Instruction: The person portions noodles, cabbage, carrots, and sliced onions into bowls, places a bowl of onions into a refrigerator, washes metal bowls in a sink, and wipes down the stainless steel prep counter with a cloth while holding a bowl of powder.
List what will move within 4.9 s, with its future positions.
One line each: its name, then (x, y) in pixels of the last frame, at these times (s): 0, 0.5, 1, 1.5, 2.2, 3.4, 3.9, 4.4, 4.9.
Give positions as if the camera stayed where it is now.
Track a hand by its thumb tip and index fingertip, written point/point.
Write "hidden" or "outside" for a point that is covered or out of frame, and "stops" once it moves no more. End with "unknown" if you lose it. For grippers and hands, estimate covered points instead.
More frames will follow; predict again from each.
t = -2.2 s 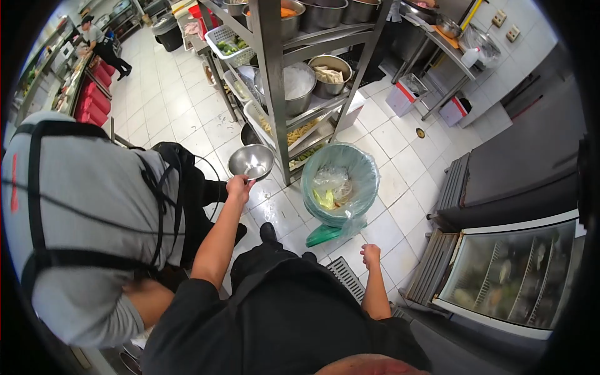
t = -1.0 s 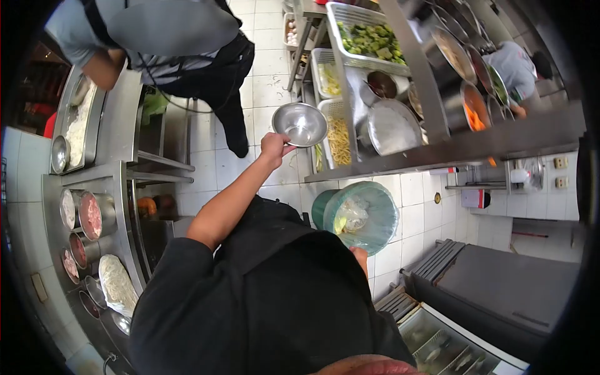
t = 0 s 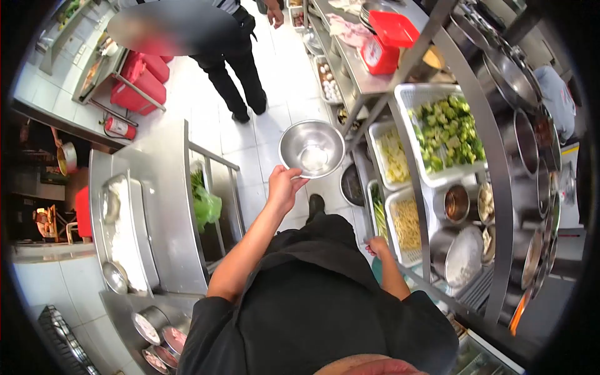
small empty steel bowl: (311, 149) (253, 78) (360, 6) (381, 12) stops
light pink cloth: (349, 30) (349, 30) (349, 30) (348, 34) outside (428, 29) (395, 16) (310, 11) (331, 13)
frayed off-white cloth: (347, 6) (347, 6) (347, 6) (347, 6) (347, 6) outside outside outside outside
left hand: (298, 169)/(292, 167) (244, 94)/(238, 96) (236, 22)/(239, 26) (217, 11)/(219, 15) outside outside outside outside outside
right hand: (365, 240)/(366, 245) (272, 83)/(278, 87) (346, 9)/(345, 9) (342, 21)/(354, 24) outside (423, 17)/(426, 18) (388, 6)/(389, 3) (301, 2)/(301, 1) (331, 0)/(339, 4)

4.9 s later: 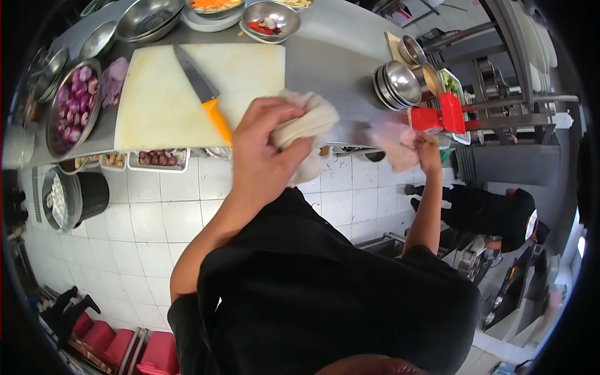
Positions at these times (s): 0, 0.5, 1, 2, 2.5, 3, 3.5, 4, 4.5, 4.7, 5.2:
light pink cloth: (397, 143) (401, 136) (368, 154) (336, 101) stops
frayed off-white cloth: (305, 127) (318, 89) (315, 110) stops
steel colander of peeled red onions: (75, 107) (75, 107) (75, 107) (75, 107) (67, 117) (66, 224) (93, 240) (142, 193) (151, 159) stops
left hand: (305, 138)/(301, 113) (342, 124)/(338, 105) (311, 154)/(309, 132) (62, 173)/(70, 173) (65, 150)/(67, 147) (77, 257)/(75, 251) (104, 273)/(102, 266) (125, 269)/(127, 271) (133, 272)/(133, 275) (126, 265)/(125, 266) (108, 268)/(107, 267)
right hand: (415, 143)/(412, 133) (401, 119)/(403, 112) (372, 152)/(369, 147) (89, 58)/(92, 54) (83, 76)/(85, 71) (73, 159)/(77, 151) (111, 242)/(113, 233) (156, 208)/(157, 206) (155, 172)/(158, 179) (143, 205)/(148, 204) (76, 104)/(85, 92)

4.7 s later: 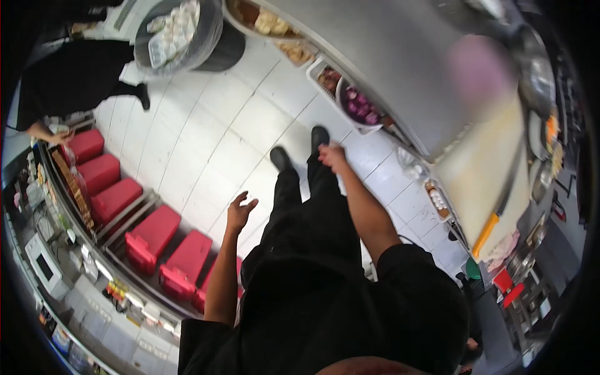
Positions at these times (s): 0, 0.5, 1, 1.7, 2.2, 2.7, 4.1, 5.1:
lilac cloth: (480, 71) (470, 60) (411, 2) (440, 115) (461, 88) (480, 52) hidden (422, 7)
left hand: (257, 201)/(246, 193) (223, 185)/(214, 176) (210, 207)/(204, 202) outside outside outside unknown
right hand: (320, 145)/(323, 146) (488, 65)/(498, 71) outside (457, 92)/(485, 105) (477, 55)/(498, 60) (479, 3)/(501, 17) unknown

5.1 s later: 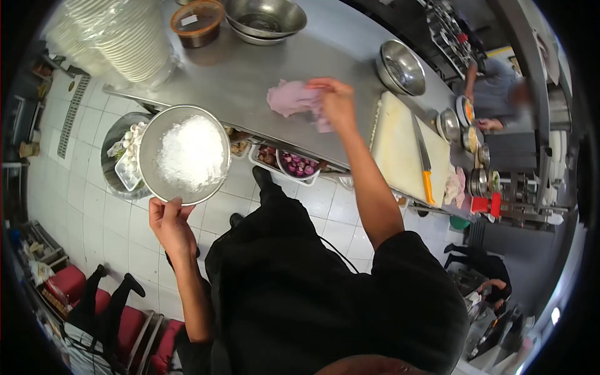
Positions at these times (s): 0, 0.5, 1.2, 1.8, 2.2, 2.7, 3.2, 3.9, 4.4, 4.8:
lilac cloth: (298, 101) (307, 74) outside (345, 80) (221, 98) (315, 55) (247, 105) (384, 96) (456, 94) (440, 87)
steel bowl of white powder: (185, 155) (171, 139) (177, 135) (181, 133) (185, 134) (175, 163) (189, 134) (306, 96) (357, 86) (372, 82)
left hand: (175, 198)/(170, 200) (178, 193)/(172, 195) (180, 196)/(173, 195) (179, 195)/(171, 195) (177, 193)/(170, 198) (173, 214)/(165, 220) (169, 189)/(162, 186) (259, 135)/(249, 133) (316, 122)/(310, 121) (335, 117)/(330, 117)
right hand: (317, 93)/(307, 87) (287, 57)/(309, 53) outside (343, 88)/(344, 78) (233, 105)/(225, 99) (306, 52)/(306, 47) (259, 113)/(248, 102) (389, 99)/(391, 91) (454, 98)/(457, 92) (441, 86)/(443, 80)

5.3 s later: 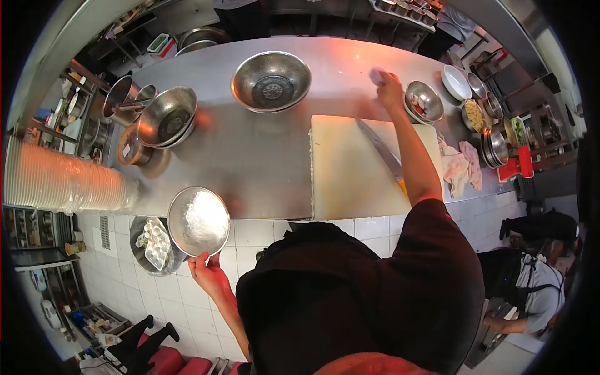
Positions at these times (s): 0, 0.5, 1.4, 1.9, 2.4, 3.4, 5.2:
lilac cloth: (379, 79) (385, 96) (307, 98) (360, 73) (275, 114) (274, 141) (375, 50)
steel bowl of white powder: (199, 222) (202, 215) (195, 220) (188, 233) (179, 234) (161, 247) (182, 241)
left hand: (204, 254)/(198, 254) (207, 247)/(200, 250) (200, 252)/(197, 254) (195, 263)/(192, 268) (184, 266)/(180, 268) (165, 276)/(162, 279) (183, 270)/(178, 267)
right hand: (381, 84)/(379, 72) (383, 97)/(385, 92) (310, 92)/(306, 82) (355, 66)/(353, 68) (284, 118)/(276, 113) (294, 126)/(281, 110) (371, 46)/(375, 46)

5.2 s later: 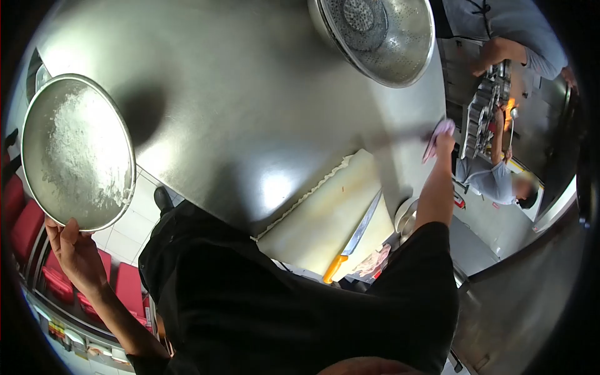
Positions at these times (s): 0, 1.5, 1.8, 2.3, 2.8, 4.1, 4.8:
lilac cloth: (440, 135) (375, 163) (298, 134) (128, 131) (258, 147) (245, 154) (245, 154)
steel bowl of white powder: (79, 153) (57, 262) (58, 271) (50, 290) (89, 269) (124, 90) (124, 90)
left hand: (69, 224)/(61, 215) (51, 247)/(43, 247) (51, 255)/(42, 251) (42, 269)/(36, 261) (67, 253)/(59, 237) (356, 318)/(364, 317) (362, 264)/(365, 261)
right hand: (443, 131)/(443, 133) (374, 199)/(379, 192) (296, 171)/(298, 165) (131, 186)/(124, 171) (233, 258)/(233, 242) (362, 287)/(365, 284) (422, 236)/(425, 233)

